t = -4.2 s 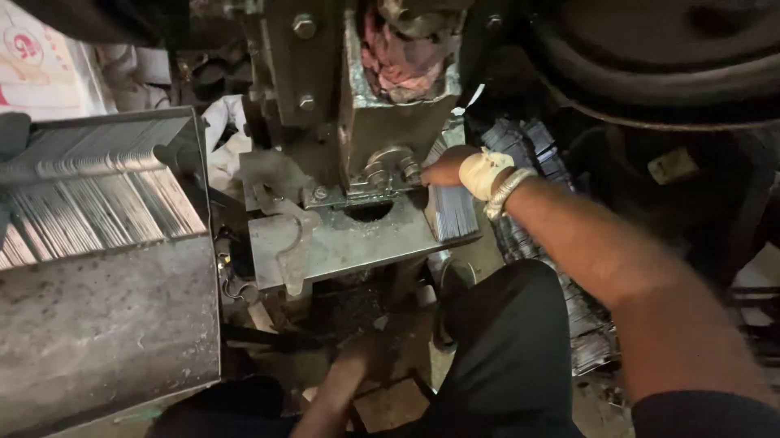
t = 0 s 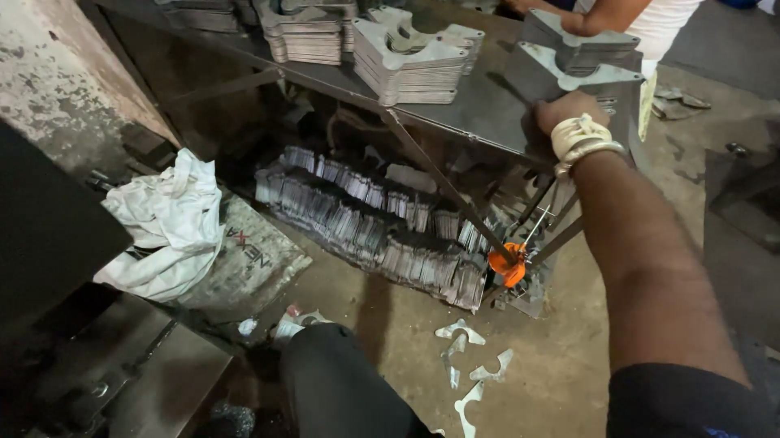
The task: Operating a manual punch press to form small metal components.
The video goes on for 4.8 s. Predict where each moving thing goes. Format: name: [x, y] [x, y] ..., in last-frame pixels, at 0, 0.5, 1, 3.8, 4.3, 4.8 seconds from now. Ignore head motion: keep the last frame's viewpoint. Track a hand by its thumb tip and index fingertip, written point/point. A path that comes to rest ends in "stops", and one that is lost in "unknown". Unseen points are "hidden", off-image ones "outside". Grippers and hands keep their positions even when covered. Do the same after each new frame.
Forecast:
stack of punched metal plates: [578, 75] [629, 78] hidden hidden hidden hidden
right hand: [531, 105]/[568, 109] [582, 99]/[608, 106] [513, 98]/[537, 96] unknown

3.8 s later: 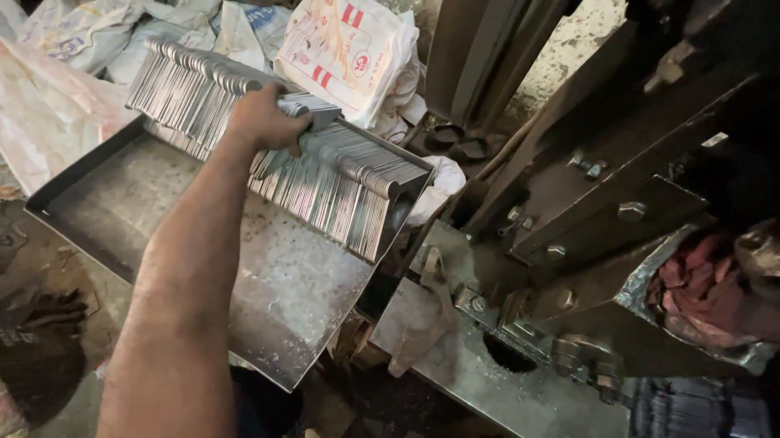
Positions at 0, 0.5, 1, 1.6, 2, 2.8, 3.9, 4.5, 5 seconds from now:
stack of metal blanks: [305, 114] [269, 131] [262, 345] [255, 314] [327, 343] [451, 308] [443, 294] [452, 324] [452, 324]
left hand: [310, 123]/[282, 95] [284, 156]/[245, 123] [284, 327]/[250, 278] [271, 315]/[226, 259] [341, 342]/[299, 280] [436, 325]/[448, 271] [427, 311]/[421, 300] [431, 329]/[425, 317] [454, 370]/[461, 342]

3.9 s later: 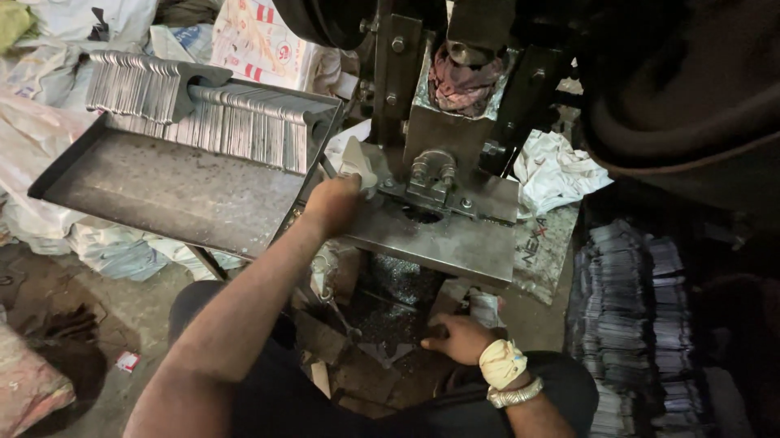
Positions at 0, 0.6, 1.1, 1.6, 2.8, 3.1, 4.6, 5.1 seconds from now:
stack of metal blanks: [355, 168] [369, 181] stops
notched flat metal plate: hidden hidden hidden [420, 224] hidden hidden [432, 239] [496, 250]
notched flat metal plate: hidden hidden hidden hidden hidden hidden [399, 201] [440, 226]
left hand: [359, 197]/[353, 190] [365, 208]/[360, 202] [369, 207]/[370, 189] [409, 267]/[425, 250] [451, 250]/[450, 233] [458, 285]/[460, 272] [399, 256]/[409, 242] [421, 264]/[428, 243]
right hand: [425, 345]/[433, 325] [426, 347]/[434, 326] [434, 351]/[442, 333] [435, 370]/[445, 345] unknown

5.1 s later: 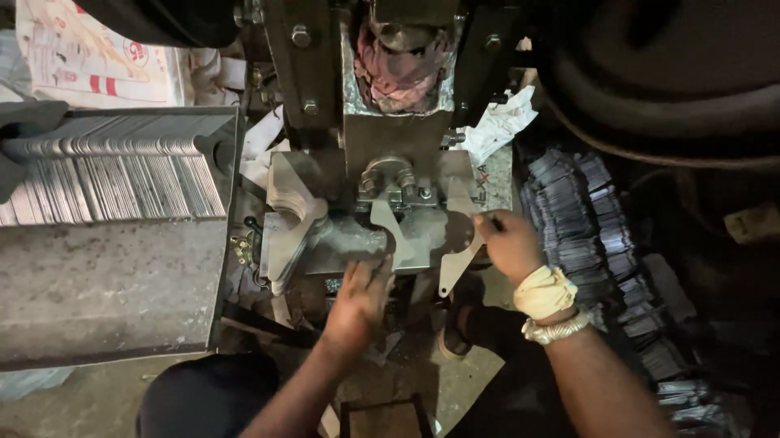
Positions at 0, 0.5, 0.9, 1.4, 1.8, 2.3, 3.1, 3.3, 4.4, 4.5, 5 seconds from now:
notched flat metal plate: [466, 237] [455, 210] [453, 203] [453, 203] [453, 203] [453, 203] hidden hidden hidden hidden hidden
notched flat metal plate: [401, 243] [403, 237] [389, 230] [391, 250] [387, 255] [426, 254] [454, 197] stops
notched flat metal plate: hidden hidden hidden hidden [307, 211] [395, 240] [400, 234] [393, 229] [384, 246] [384, 248] [443, 249]
notched flat metal plate: hidden hidden hidden hidden hidden hidden hidden hidden [309, 203] [345, 230] [395, 236]
left hand: [390, 288]/[390, 261] [394, 280]/[394, 257] [395, 288]/[393, 254] [304, 247]/[287, 220] [304, 250]/[298, 225] [379, 283]/[386, 257] [387, 281]/[391, 252] [390, 286]/[394, 259] [300, 236]/[295, 216] [322, 265]/[322, 238] [383, 280]/[385, 252]
right hand: [475, 219]/[480, 222] [452, 189]/[460, 192] [406, 282]/[394, 258] [393, 226]/[385, 237] [395, 225]/[390, 238] [434, 241]/[441, 241] [433, 236]/[431, 212] [407, 279]/[392, 238] [391, 217]/[386, 233] [390, 220]/[388, 233] [458, 239]/[459, 232]

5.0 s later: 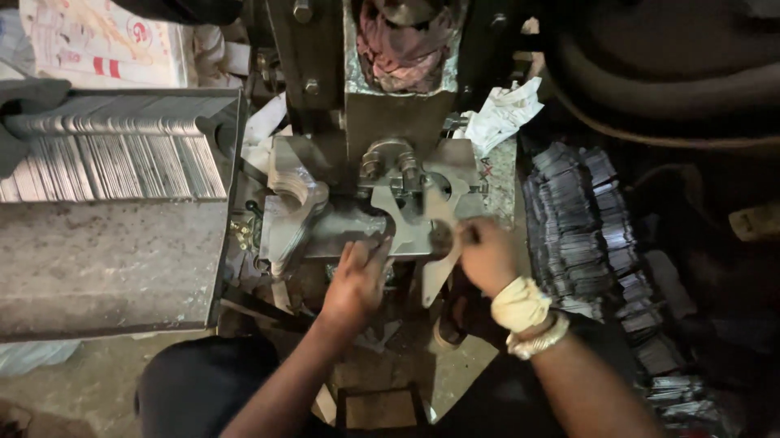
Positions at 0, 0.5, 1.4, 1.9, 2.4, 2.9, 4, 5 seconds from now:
notched flat metal plate: [446, 241] [450, 209] [446, 200] [446, 200] [446, 200] [446, 200] hidden hidden
notched flat metal plate: [397, 226] [398, 225] [395, 260] [387, 239] [391, 241] [460, 225] [456, 195] [456, 195]
notched flat metal plate: hidden hidden hidden hidden hidden [394, 231] [379, 216] [388, 239]
left hand: [384, 270]/[387, 242] [387, 272]/[390, 240] [329, 240]/[319, 211] [297, 229]/[290, 198] [297, 232]/[296, 210] [380, 269]/[385, 243] [393, 271]/[393, 250] [309, 227]/[304, 209]
right hand: [461, 231]/[462, 225] [460, 183]/[470, 174] [402, 246]/[396, 259] [395, 209]/[385, 220] [402, 224]/[397, 230] [473, 212]/[469, 216] [405, 264]/[386, 234] [399, 212]/[391, 220]

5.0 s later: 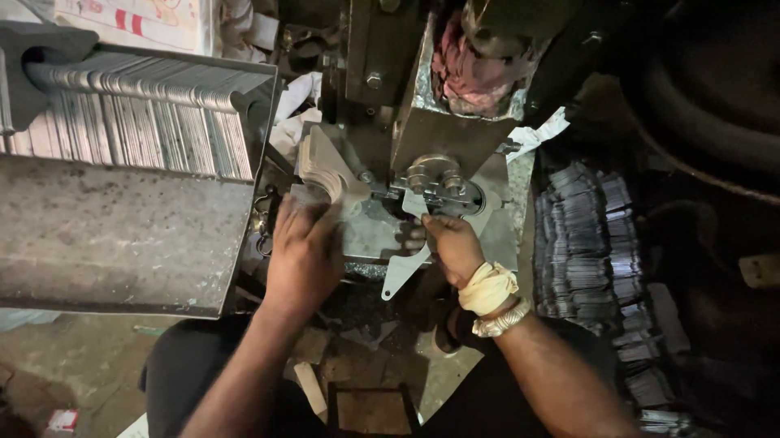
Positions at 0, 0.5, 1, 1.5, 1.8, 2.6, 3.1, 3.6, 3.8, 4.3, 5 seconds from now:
notched flat metal plate: [416, 247] [428, 270] [484, 216] [489, 218] [489, 218] [489, 218] [489, 218] [489, 218] hidden hidden hidden
notched flat metal plate: [347, 192] [416, 235] [431, 232] [427, 234] [424, 232] [411, 248] [420, 235] [490, 218] [480, 214] [488, 206] [488, 206]
notched flat metal plate: hidden hidden hidden hidden hidden hidden [407, 251] [426, 240] [428, 238] [423, 228] [411, 250]
left hand: [339, 230]/[335, 209] [399, 291]/[408, 262] [414, 290]/[427, 257] [422, 285]/[423, 257] [418, 293]/[422, 272] [329, 237]/[321, 207] [379, 290]/[388, 265] [415, 281]/[416, 255] [415, 283]/[419, 254] [413, 284]/[416, 261] [335, 239]/[323, 206]
right hand: [425, 216]/[416, 224] [441, 243]/[433, 245] [497, 190]/[499, 186] [451, 260]/[445, 233] [429, 279]/[418, 248] [422, 221]/[412, 234] [432, 234]/[426, 240] [503, 205]/[508, 207] [490, 193]/[492, 191] [437, 276]/[423, 241] [422, 223]/[413, 232]

